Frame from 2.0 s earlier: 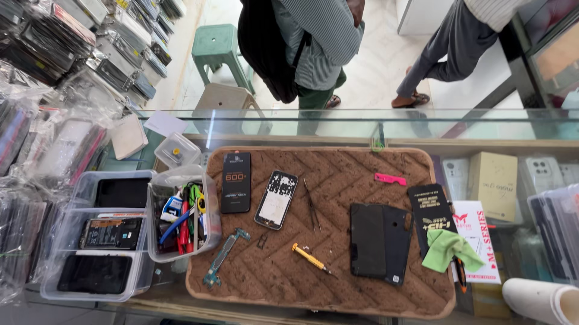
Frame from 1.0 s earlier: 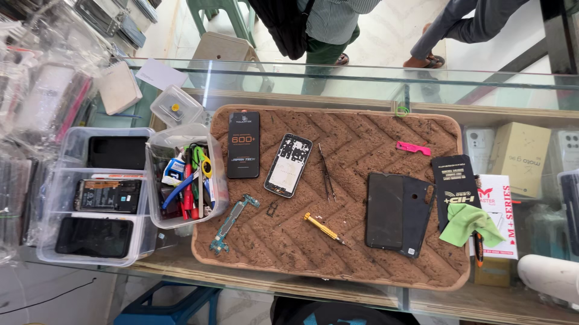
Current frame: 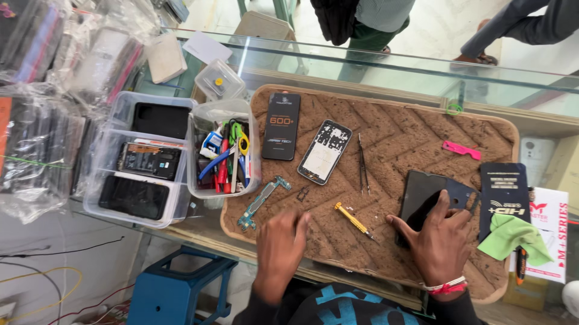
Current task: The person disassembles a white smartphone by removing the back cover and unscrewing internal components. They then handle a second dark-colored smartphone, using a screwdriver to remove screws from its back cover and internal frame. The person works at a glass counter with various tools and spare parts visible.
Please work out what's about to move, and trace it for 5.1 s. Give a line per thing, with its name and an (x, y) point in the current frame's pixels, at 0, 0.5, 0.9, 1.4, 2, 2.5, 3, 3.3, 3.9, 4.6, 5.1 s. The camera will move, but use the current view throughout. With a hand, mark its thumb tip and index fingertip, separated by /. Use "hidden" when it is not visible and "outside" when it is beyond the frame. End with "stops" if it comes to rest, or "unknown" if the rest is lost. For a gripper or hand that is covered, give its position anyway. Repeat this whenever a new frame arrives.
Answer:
white-gold smartphone: (325, 152) (325, 152) (325, 152) (329, 149) (326, 151) (328, 167) (316, 160) stops
dark smartphone with orange flex cables: (421, 209) (421, 209) (421, 209) (421, 209) (421, 209) (419, 211) (417, 200) (404, 201) (367, 172) (338, 169) (339, 222)
yellow precision screwdriver: (354, 220) (354, 220) (354, 220) (354, 220) (354, 220) (354, 220) (354, 220) (354, 220) (354, 220) (351, 216) (438, 185)
left hand: (308, 214)/(302, 223) (300, 196)/(299, 188) (299, 194)/(298, 187) (333, 173)/(315, 140) (305, 163)/(315, 146) (317, 170)/(318, 156) (314, 159)/(306, 153) (317, 163)/(304, 147) (337, 128)/(380, 122) (308, 124)/(353, 118) (317, 171)/(359, 175)
right hand: (390, 220)/(448, 192) (392, 218)/(448, 187) (389, 217)/(446, 187) (388, 217)/(443, 187) (386, 216)/(442, 187) (391, 217)/(444, 185) (437, 212)/(407, 188) (410, 200)/(387, 183) (368, 164)/(365, 151) (354, 225)/(354, 216) (425, 193)/(427, 176)

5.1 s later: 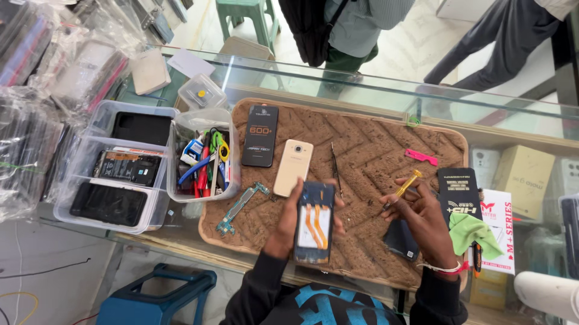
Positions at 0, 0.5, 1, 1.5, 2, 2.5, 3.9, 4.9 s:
dark smartphone with orange flex cables: (315, 222) (317, 237) (308, 239) (307, 237) (309, 242) (314, 225) (327, 230) (329, 231)
dark blue phone back cover: (404, 237) (404, 237) (404, 237) (404, 237) (427, 213) (393, 191) (378, 184) (378, 184)
yellow precision screwdriver: (404, 188) (372, 177) (414, 172) (448, 241) (442, 238) (415, 207) (378, 197) (370, 199)
left hand: (295, 179)/(334, 183) (300, 192)/(339, 200) (284, 198)/(320, 195) (288, 193)/(324, 196) (296, 197)/(332, 205) (293, 182)/(333, 186) (320, 185)/(354, 200) (322, 186)/(353, 198)
right hand: (394, 197)/(395, 182) (356, 186)/(368, 180) (401, 171)/(391, 185) (403, 240)/(427, 250) (401, 230)/(418, 238) (379, 222)/(409, 218) (372, 203)/(384, 189) (364, 209)/(374, 186)

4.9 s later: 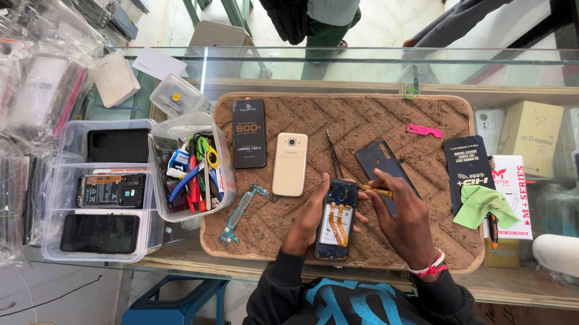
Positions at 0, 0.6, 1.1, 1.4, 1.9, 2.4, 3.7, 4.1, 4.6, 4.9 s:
right hand: (370, 196)/(378, 170) (367, 189)/(380, 175) (366, 192)/(372, 181) (365, 188)/(378, 182) (366, 190)/(376, 181) (367, 191)/(381, 178) (366, 190)/(383, 182) (366, 186)/(383, 175) (367, 192)/(382, 181) (363, 194)/(378, 184)

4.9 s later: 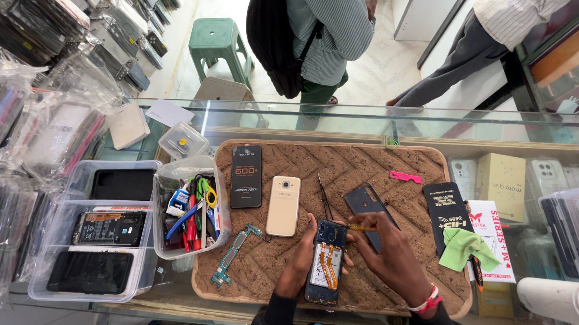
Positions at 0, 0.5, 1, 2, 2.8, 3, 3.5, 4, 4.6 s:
yellow precision screwdriver: (362, 227) (373, 224) (374, 226) (345, 243) (333, 241) (337, 237) (342, 236) (332, 241) (329, 242)
left hand: (308, 216)/(345, 222) (304, 215)/(346, 223) (305, 215)/(347, 223) (305, 215)/(345, 223) (300, 216)/(339, 223) stops
right hand: (354, 235)/(367, 225) (361, 230)/(378, 221) (364, 230)/(381, 221) (339, 249)/(348, 239) (322, 244)/(337, 236) (329, 243)/(340, 229) (327, 243)/(345, 233) (325, 249)/(334, 234) (327, 247)/(333, 235)

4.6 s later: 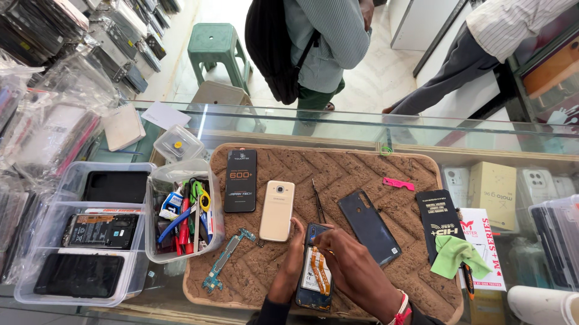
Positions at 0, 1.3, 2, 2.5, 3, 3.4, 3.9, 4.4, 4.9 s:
dark smartphone with orange flex cables: (317, 267) (318, 264) (317, 266) (315, 263) (313, 260) (319, 273) (350, 293) (361, 291) (361, 290)
yellow precision screwdriver: (322, 247) hidden hidden (320, 244) (334, 254) (345, 262) (360, 273) (377, 280) (388, 269)
left hand: (290, 219)/(329, 226) (298, 219)/(332, 230) (297, 216)/(333, 227) (294, 212)/(327, 215) (284, 217)/(321, 218) (287, 231)/(325, 229) (313, 249)/(351, 245) (325, 248)/(364, 246) (328, 247)/(363, 243)
right hand: (320, 252)/(326, 241) (319, 254)/(320, 240) (316, 252)/(323, 238) (313, 252)/(320, 237) (310, 257)/(308, 241) (315, 264)/(322, 247) (349, 283)/(358, 261) (369, 289)/(377, 271) (373, 275)/(385, 256)

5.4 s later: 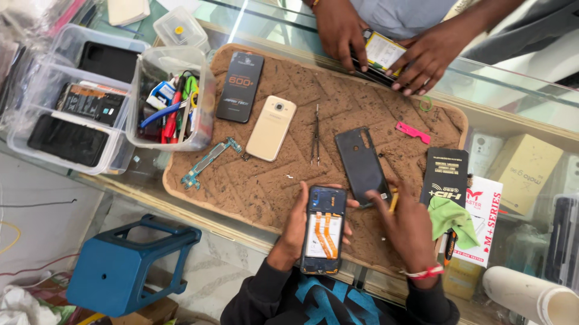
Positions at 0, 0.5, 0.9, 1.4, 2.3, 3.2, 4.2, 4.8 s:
yellow precision screwdriver: (394, 200) (379, 204) (364, 206) (361, 197) (335, 214) (382, 191) (395, 217) (392, 215)
left hand: (299, 182)/(341, 186) (300, 176)/(342, 183) (311, 176)/(352, 189) (319, 181)/(353, 191) (305, 178)/(348, 181) stops
right hand: (375, 194)/(395, 178) (393, 213)/(392, 202) (350, 197)/(355, 189) (355, 197)/(362, 193) (323, 211)/(327, 206) (372, 191)/(374, 187) (382, 219)/(400, 202) (373, 214)/(401, 201)

